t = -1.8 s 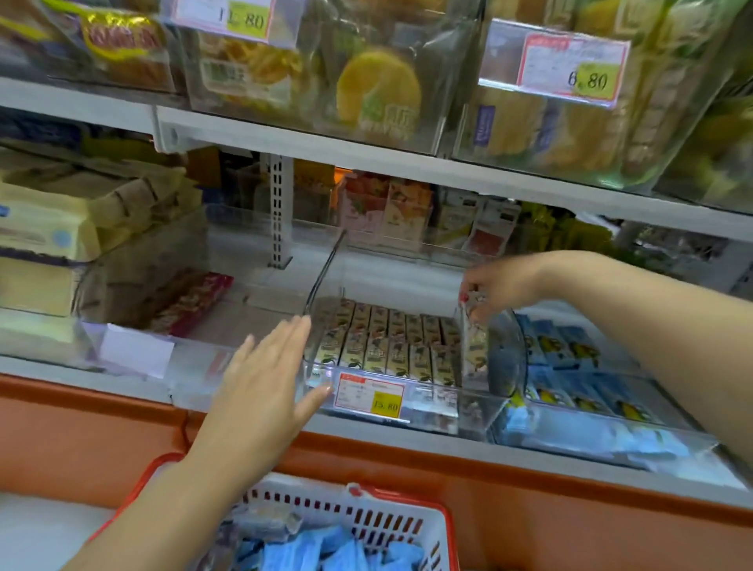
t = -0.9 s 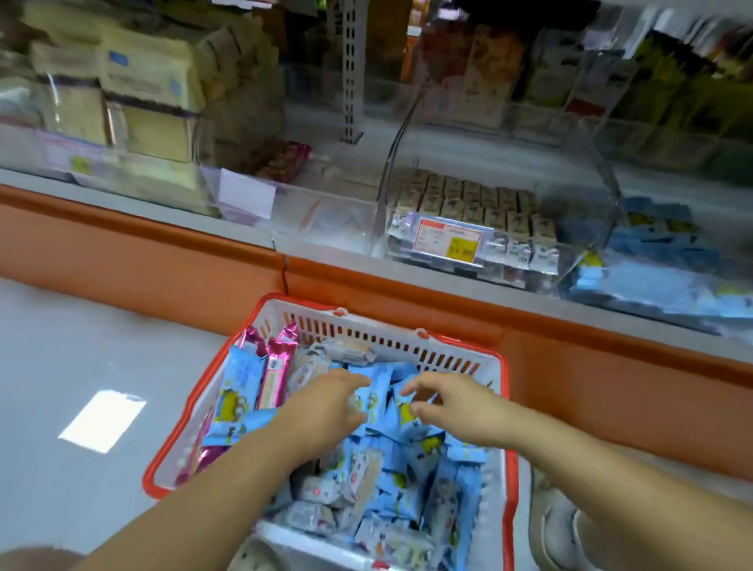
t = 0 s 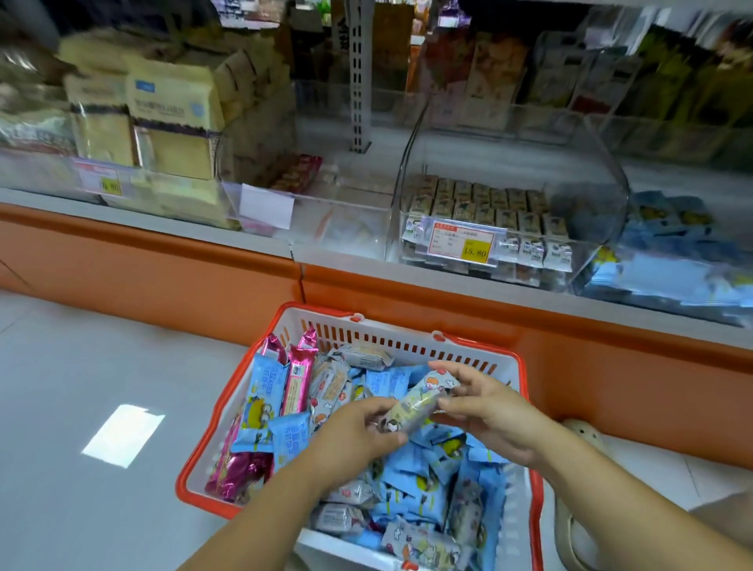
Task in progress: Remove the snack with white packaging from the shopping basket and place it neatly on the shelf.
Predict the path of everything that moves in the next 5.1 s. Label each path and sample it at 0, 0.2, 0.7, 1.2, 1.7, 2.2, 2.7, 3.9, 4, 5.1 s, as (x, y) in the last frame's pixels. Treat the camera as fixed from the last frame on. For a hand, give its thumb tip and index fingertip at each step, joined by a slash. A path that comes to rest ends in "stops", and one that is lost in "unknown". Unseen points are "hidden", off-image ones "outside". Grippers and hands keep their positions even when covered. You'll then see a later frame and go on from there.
white snack bar: (418, 403) (432, 379) (503, 152) (427, 167) (430, 173) stops
white snack bar: hidden hidden hidden hidden hidden (349, 487) (372, 445) (493, 132) (480, 145) (448, 177)
left hand: (408, 431)/(411, 403) (427, 406)/(423, 372) (430, 204)/(409, 146) (419, 202)/(406, 147) (379, 269)/(382, 232) (332, 465)/(343, 436) (352, 472)/(360, 430) (426, 208)/(399, 152) (426, 210)/(398, 153) (350, 471)/(350, 426)
right hand: (434, 405)/(425, 367) (450, 382)/(437, 364) (494, 159)/(508, 148) (422, 167)/(438, 175) (470, 167)/(462, 158) (364, 480)/(371, 469) (398, 439)/(387, 416) (487, 134)/(494, 128) (469, 150)/(476, 151) (406, 478)/(401, 469)

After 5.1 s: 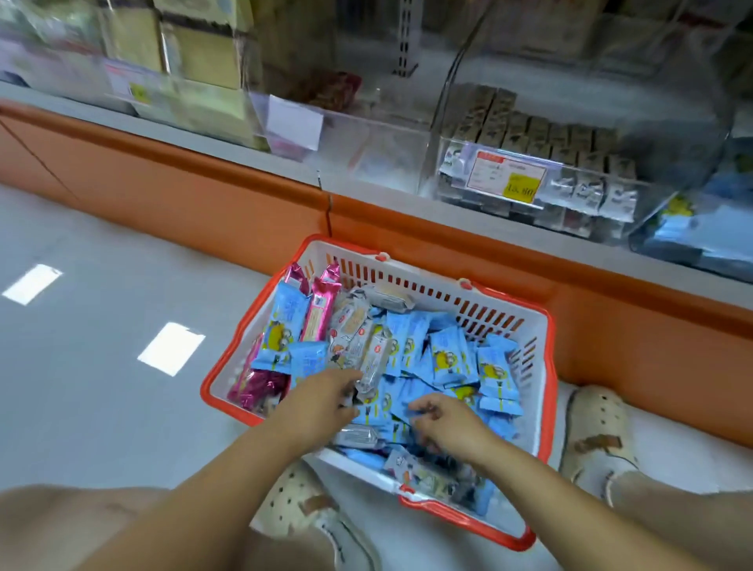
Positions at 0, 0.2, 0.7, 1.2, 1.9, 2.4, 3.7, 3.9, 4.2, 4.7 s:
white snack bar: (356, 437) (356, 437) (354, 425) (401, 381) (585, 32) (524, 104) (523, 115) stops
white snack bar: (373, 359) (373, 359) (373, 359) (373, 359) hidden hidden (395, 339) (408, 339) (446, 271) (586, 89)
left hand: (358, 405)/(364, 364) (343, 417)/(352, 375) (349, 438)/(362, 392) (400, 415)/(402, 379) (470, 132)/(441, 51) (460, 139)/(442, 68) (380, 334)/(382, 319) (403, 330)/(405, 314) (442, 271)/(445, 242) (479, 150)/(446, 58)
right hand: (413, 419)/(409, 411) (386, 440)/(391, 426) (376, 407)/(390, 415) (425, 354)/(419, 368) (566, 57)/(581, 41) (541, 87)/(555, 87) (400, 361)/(391, 341) (415, 363)/(407, 341) (446, 289)/(452, 249) (575, 83)/(588, 82)

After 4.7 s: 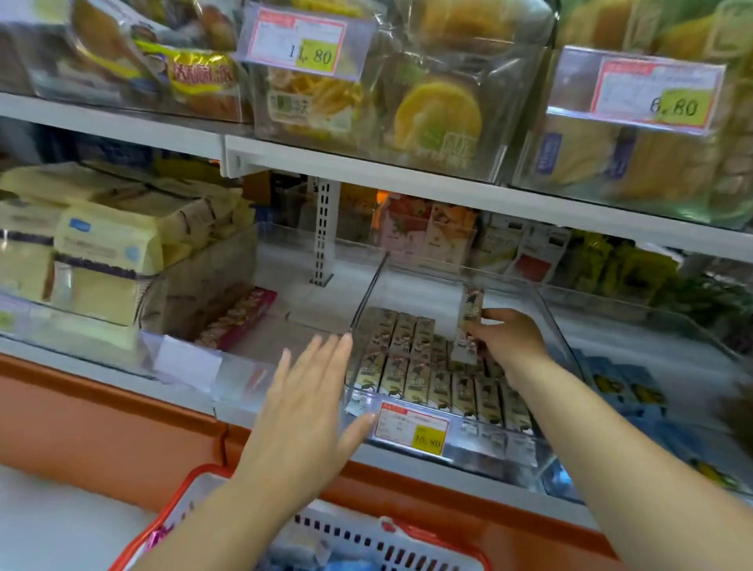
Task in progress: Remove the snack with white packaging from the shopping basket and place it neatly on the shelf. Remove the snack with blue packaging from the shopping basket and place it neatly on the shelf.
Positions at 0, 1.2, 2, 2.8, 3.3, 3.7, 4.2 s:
white snack bar: (468, 324) (443, 340) stops
blue Minion snack packet: outside outside outside (697, 399) (576, 420) (577, 427) (577, 427)
left hand: (381, 409)/(345, 324) outside outside (613, 409)/(598, 352) (588, 394)/(586, 341) outside/(419, 552) outside
right hand: (459, 320)/(468, 316) outside outside (701, 436)/(702, 405) (577, 436)/(582, 413) (578, 476)/(566, 463) outside

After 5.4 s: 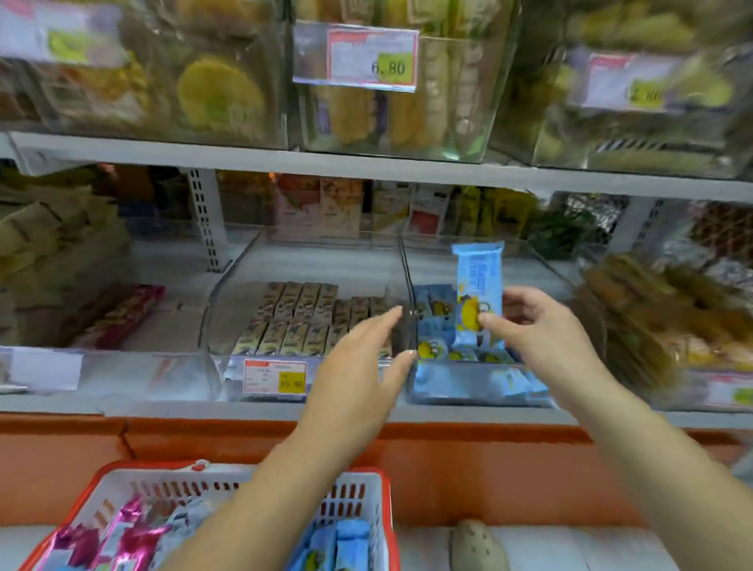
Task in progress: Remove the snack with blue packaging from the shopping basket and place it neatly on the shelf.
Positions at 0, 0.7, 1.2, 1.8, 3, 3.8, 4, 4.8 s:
blue Minion snack packet: (478, 294) (462, 342) stops
blue Minion snack packet: hidden hidden (317, 553) (287, 556) (511, 326) (494, 344) stops
left hand: (411, 348)/(400, 298) (343, 403)/(356, 363) outside/(235, 550) outside/(233, 558) (418, 339)/(409, 286) (245, 555)/(251, 516) outside/(209, 562) outside
right hand: (479, 318)/(485, 303) (476, 299)/(478, 287) (307, 539)/(319, 540) outside/(293, 552) (508, 328)/(518, 321) (322, 527)/(315, 521) (295, 562)/(297, 548) outside

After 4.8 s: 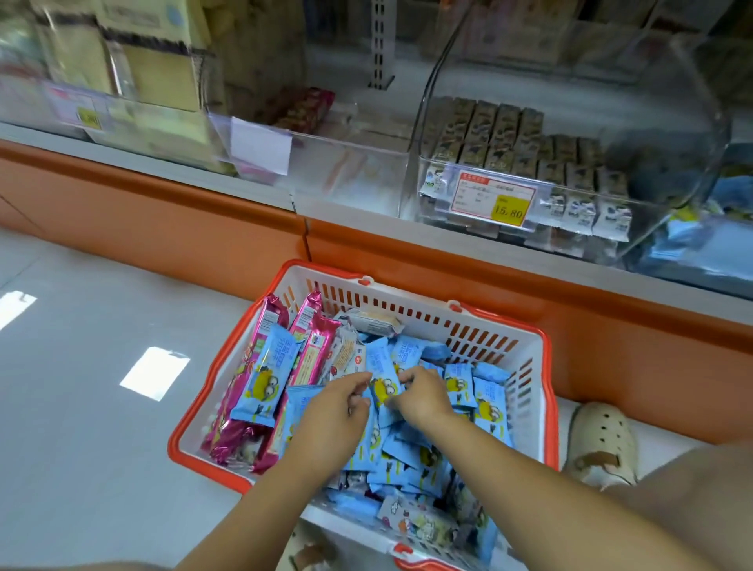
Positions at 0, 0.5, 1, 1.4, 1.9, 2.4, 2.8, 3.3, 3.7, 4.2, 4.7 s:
blue Minion snack packet: (384, 383) (447, 387) (677, 337) outside outside outside stops
blue Minion snack packet: hidden hidden hidden hidden hidden (406, 368) (406, 368) (402, 367) (451, 347) outside (661, 140)
left hand: (364, 391)/(369, 364) (425, 365)/(394, 339) (699, 295)/(715, 265) (752, 160)/outside (749, 161)/outside (417, 347)/(425, 325) (373, 398)/(374, 370) (375, 383)/(374, 357) (444, 357)/(454, 342) outside outside
right hand: (388, 397)/(398, 379) (458, 399)/(458, 370) (699, 335)/(706, 299) outside outside (500, 363)/(487, 345) (415, 381)/(422, 362) (398, 372)/(407, 358) (453, 363)/(454, 330) outside (670, 145)/(678, 155)

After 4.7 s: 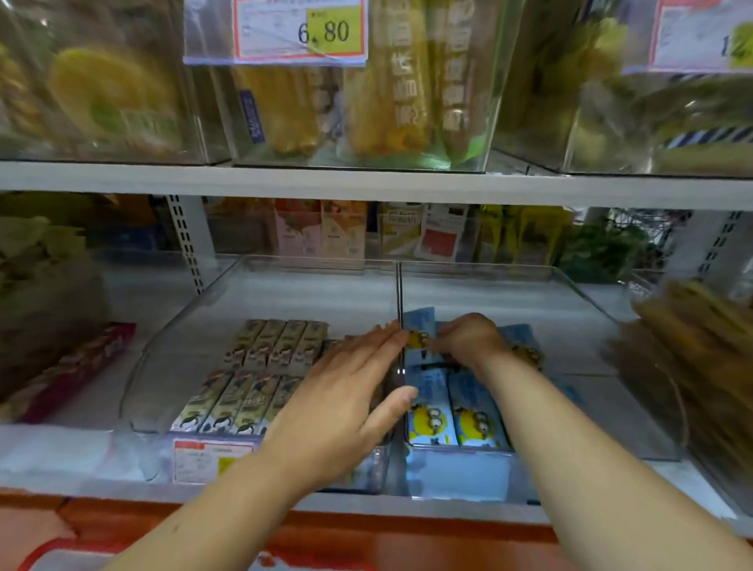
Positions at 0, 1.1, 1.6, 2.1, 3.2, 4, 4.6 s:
blue Minion snack packet: (420, 336) (424, 360) stops
blue Minion snack packet: hidden outside outside outside (457, 342) (429, 371) (429, 371)
left hand: (411, 390)/(409, 322) outside outside outside (410, 382)/(411, 322) outside outside
right hand: (423, 343)/(438, 345) outside outside outside (457, 348)/(478, 351) outside outside

